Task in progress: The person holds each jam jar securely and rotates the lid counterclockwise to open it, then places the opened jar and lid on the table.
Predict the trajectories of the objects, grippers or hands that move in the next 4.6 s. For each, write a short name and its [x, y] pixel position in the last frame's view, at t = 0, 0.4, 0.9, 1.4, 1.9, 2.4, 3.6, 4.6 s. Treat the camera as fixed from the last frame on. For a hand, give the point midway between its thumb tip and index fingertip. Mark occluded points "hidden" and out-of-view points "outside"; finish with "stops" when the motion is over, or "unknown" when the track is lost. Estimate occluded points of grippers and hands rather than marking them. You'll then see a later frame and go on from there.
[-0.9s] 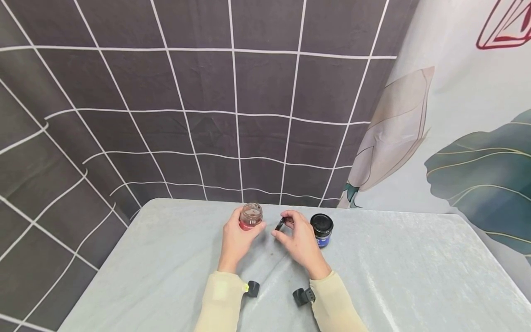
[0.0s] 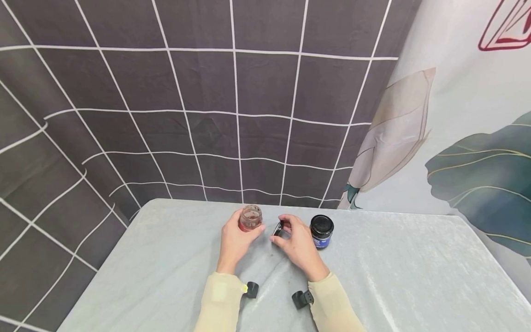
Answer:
black jar lid with white lining: [279, 229] [277, 230] [276, 231] [275, 231] [274, 233] [274, 234] stops

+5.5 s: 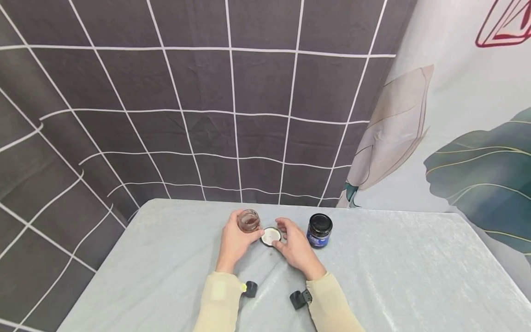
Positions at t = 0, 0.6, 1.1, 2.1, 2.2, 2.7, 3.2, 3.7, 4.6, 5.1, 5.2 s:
left hand: [257, 221] [255, 218] [256, 217] [254, 213] [254, 213] [254, 211] [255, 211] [256, 211] [259, 210] stops
right hand: [278, 233] [278, 229] [277, 228] [278, 223] [278, 222] [279, 221] [281, 219] [283, 218] [284, 217] stops

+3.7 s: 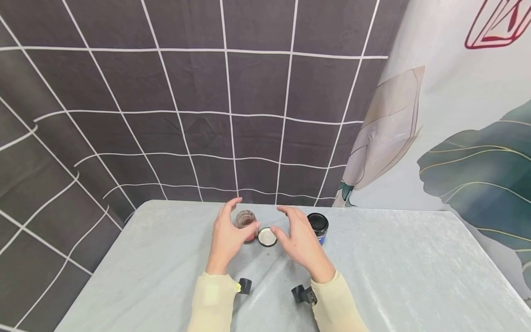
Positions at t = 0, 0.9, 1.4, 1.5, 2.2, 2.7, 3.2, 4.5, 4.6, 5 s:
left hand: [253, 211] [256, 210] [257, 210] [258, 210] [264, 211] [266, 212] [271, 213] [280, 219] stops

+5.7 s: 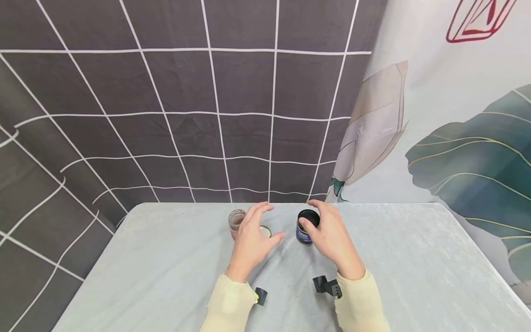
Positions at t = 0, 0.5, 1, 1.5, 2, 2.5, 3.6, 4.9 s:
left hand: [282, 222] [285, 224] [289, 227] [291, 227] [298, 226] [303, 223] [309, 227] [311, 227]

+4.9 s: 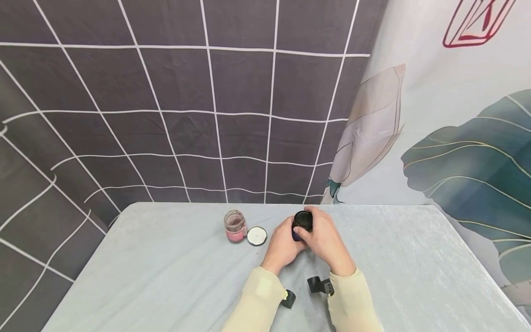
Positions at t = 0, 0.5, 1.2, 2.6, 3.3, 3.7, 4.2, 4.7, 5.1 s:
right hand: [306, 218] [306, 218] [306, 218] [305, 212] [307, 209] stops

